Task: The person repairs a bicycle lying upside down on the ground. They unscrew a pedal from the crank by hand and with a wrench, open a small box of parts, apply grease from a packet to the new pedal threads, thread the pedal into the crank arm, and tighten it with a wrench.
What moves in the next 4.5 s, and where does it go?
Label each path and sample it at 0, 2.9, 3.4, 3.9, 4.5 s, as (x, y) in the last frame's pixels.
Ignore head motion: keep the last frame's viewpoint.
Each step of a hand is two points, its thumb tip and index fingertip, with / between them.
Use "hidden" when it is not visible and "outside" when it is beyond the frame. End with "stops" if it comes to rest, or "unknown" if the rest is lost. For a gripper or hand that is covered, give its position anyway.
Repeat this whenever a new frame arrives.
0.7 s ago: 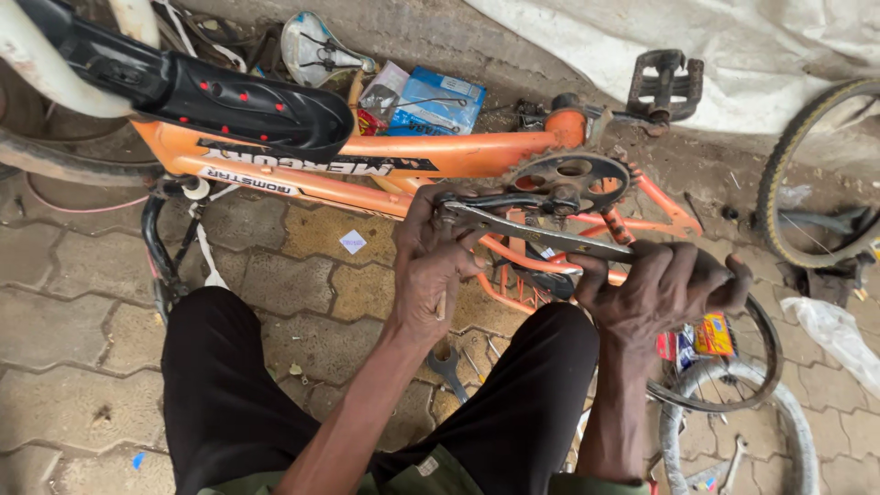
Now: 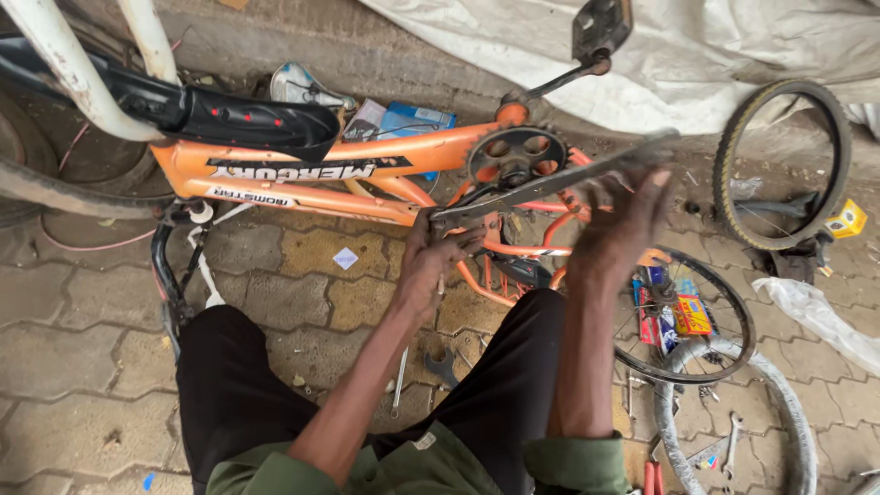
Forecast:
long flat steel wrench: (553, 183) hidden hidden (729, 255) (723, 200)
orange bicycle: (378, 172) hidden hidden hidden (413, 179)

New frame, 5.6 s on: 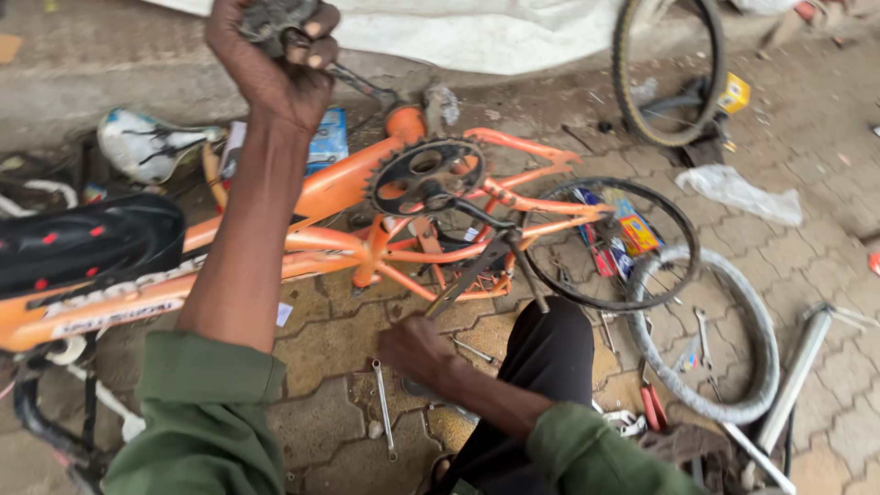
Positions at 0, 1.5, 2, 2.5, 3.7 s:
long flat steel wrench: (461, 285) (648, 178) (416, 224) (430, 278) (669, 177)
left hand: outside/(270, 24) outside/(291, 34) outside outside/(294, 6) (260, 12)/(277, 15)
right hand: (386, 347)/(390, 346) (865, 77)/(799, 99) (410, 262)/(420, 238) (336, 339)/(338, 332) outside/(819, 129)

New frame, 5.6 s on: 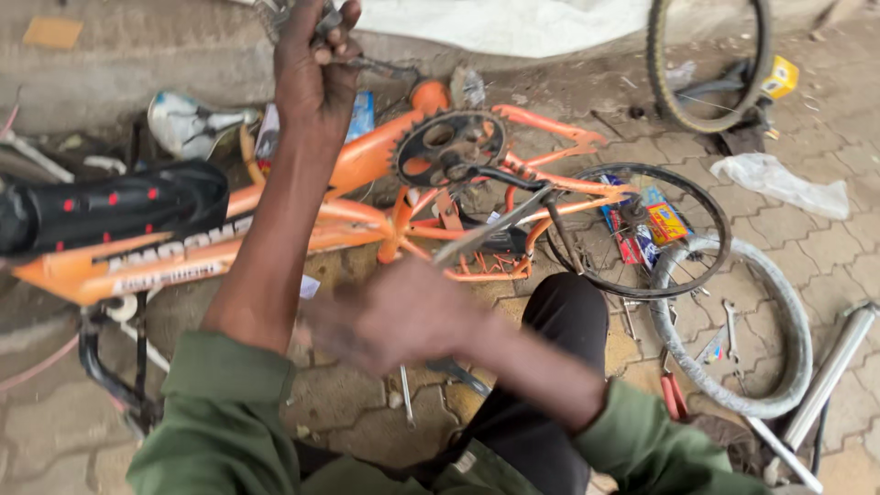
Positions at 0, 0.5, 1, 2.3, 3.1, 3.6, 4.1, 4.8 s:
long flat steel wrench: (461, 247) (465, 273) (695, 256) (436, 259) (445, 293) (392, 355) (686, 143) (477, 150)
orange bicycle: (337, 199) (342, 209) (349, 230) (366, 186) (367, 217) (347, 221) (365, 240) (347, 242)
left hand: (310, 0)/(316, 23) outside outside/(320, 28) outside/(338, 1) outside outside/(340, 23) (327, 5)/(333, 26) outside
right hand: (377, 333)/(356, 302) (413, 331)/(414, 331) (779, 245)/(700, 240) (374, 325)/(373, 314) (391, 381)/(380, 368) (412, 375)/(406, 354) outside/(810, 69) (463, 189)/(453, 189)

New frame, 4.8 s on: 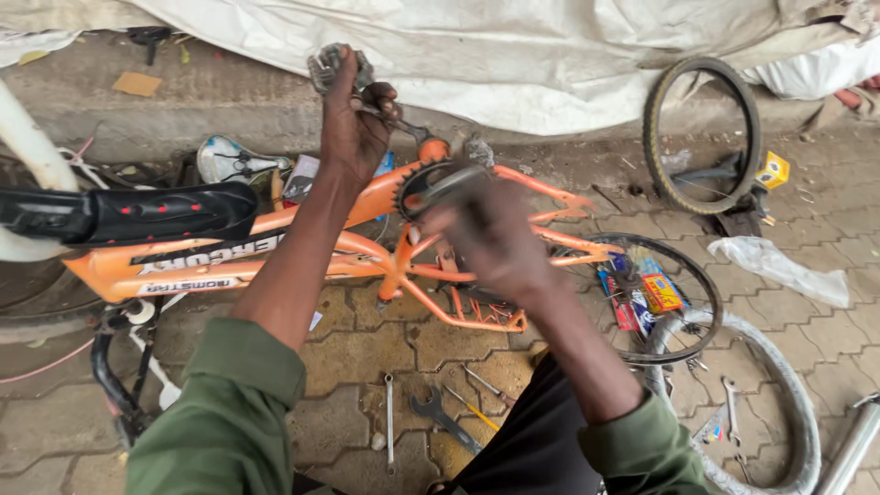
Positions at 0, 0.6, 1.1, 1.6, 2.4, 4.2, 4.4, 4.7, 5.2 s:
long flat steel wrench: (461, 186) (425, 319) (385, 341) (347, 182) (323, 160) (480, 149) (376, 222) (317, 263) (535, 172)
orange bicycle: (344, 234) (366, 240) (349, 252) (278, 242) (238, 242) (300, 254) (292, 265) (305, 243) (299, 240)
left hand: (345, 56)/(365, 69) (429, 31)/(434, 60) (437, 64)/(444, 88) (337, 73)/(344, 93) (350, 240)/(386, 244) (380, 256)/(407, 261) (373, 268)/(424, 283) (353, 384)/(369, 391) (372, 256)/(391, 250)
right hand: (448, 217)/(439, 216) (382, 403)/(379, 396) (318, 459)/(313, 424) (304, 276)/(315, 206) (357, 20)/outside (621, 74)/(645, 97) (35, 206)/(32, 193) (268, 358)/(257, 348) (626, 224)/(605, 180)

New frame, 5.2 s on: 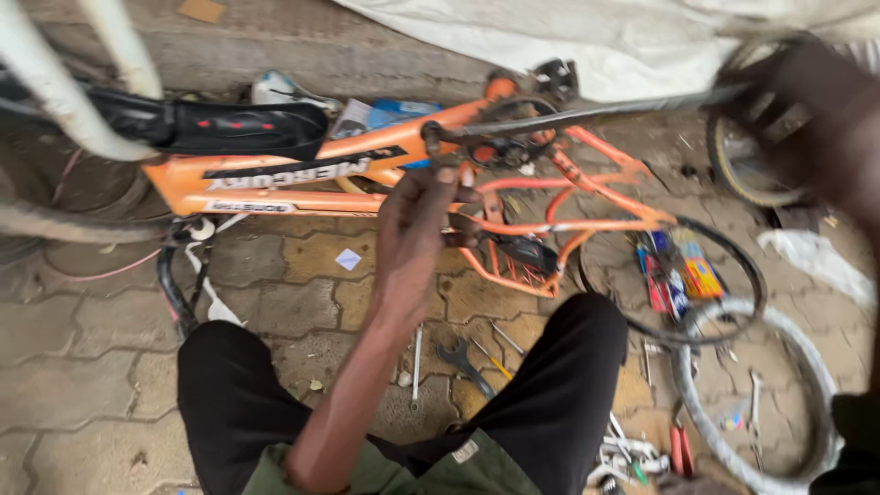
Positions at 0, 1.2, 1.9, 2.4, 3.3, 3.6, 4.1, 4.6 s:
long flat steel wrench: (619, 110) (494, 286) (345, 337) stops
orange bicycle: (357, 172) (345, 179) (434, 175) (439, 227) stops
black spoked wheel rim: (670, 279) (670, 279) (670, 279) (670, 274) (604, 204) stops
small yellow and red Cyblex box: (701, 278) (701, 278) (701, 278) (701, 278) (702, 274) (700, 275) (655, 322) (444, 331)
left hand: (440, 183)/(456, 182) (419, 132)/(452, 150) (406, 140)/(421, 160) (438, 210)/(445, 218) (404, 340)/(395, 342) (390, 335)/(383, 324) (473, 299)/(494, 308) (418, 310)/(427, 297)
right hand: (701, 179)/(686, 131) (525, 269)/(525, 267) (589, 306)/(586, 297) (694, 321)/(687, 316) (686, 284)/(726, 275) (692, 279)/(722, 284) (651, 353)/(650, 317) (458, 344)/(447, 299)

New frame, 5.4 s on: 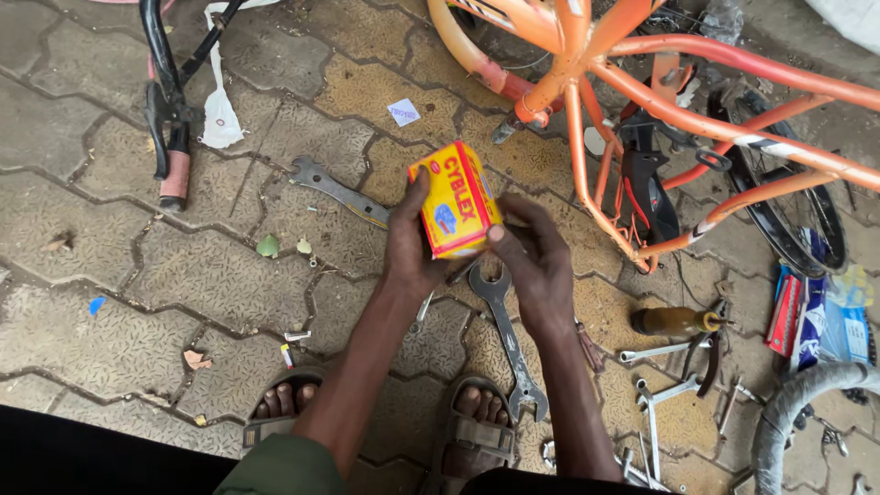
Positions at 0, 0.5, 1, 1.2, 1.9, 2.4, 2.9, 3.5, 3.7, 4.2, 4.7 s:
small yellow and red Cyblex box: (454, 201) (454, 206) (459, 219) (453, 218) (427, 230) (457, 221) (454, 226) (448, 221) (441, 211) (442, 227) (311, 96)
clear plastic bag of pedals: hidden hidden hidden hidden (444, 220) (470, 206) (473, 220) (476, 221) (476, 221) (472, 210) (512, 178)
left hand: (419, 171)/(458, 163) (417, 176)/(459, 174) (462, 210)/(461, 172) (453, 202)/(455, 178) (375, 178)/(430, 177) (440, 200)/(428, 154) (455, 234)/(439, 175) (470, 257)/(440, 183) (461, 231)/(441, 178) (411, 194)/(420, 189) (446, 196)/(424, 167)
right hand: (487, 241)/(504, 201) (477, 253)/(487, 193) (484, 230)/(500, 205) (486, 236)/(503, 215) (448, 236)/(476, 210) (527, 226)/(534, 205) (471, 238)/(488, 224) (477, 235)/(475, 221) (488, 224)/(487, 213) (495, 219)/(504, 199) (575, 185)/(572, 157)

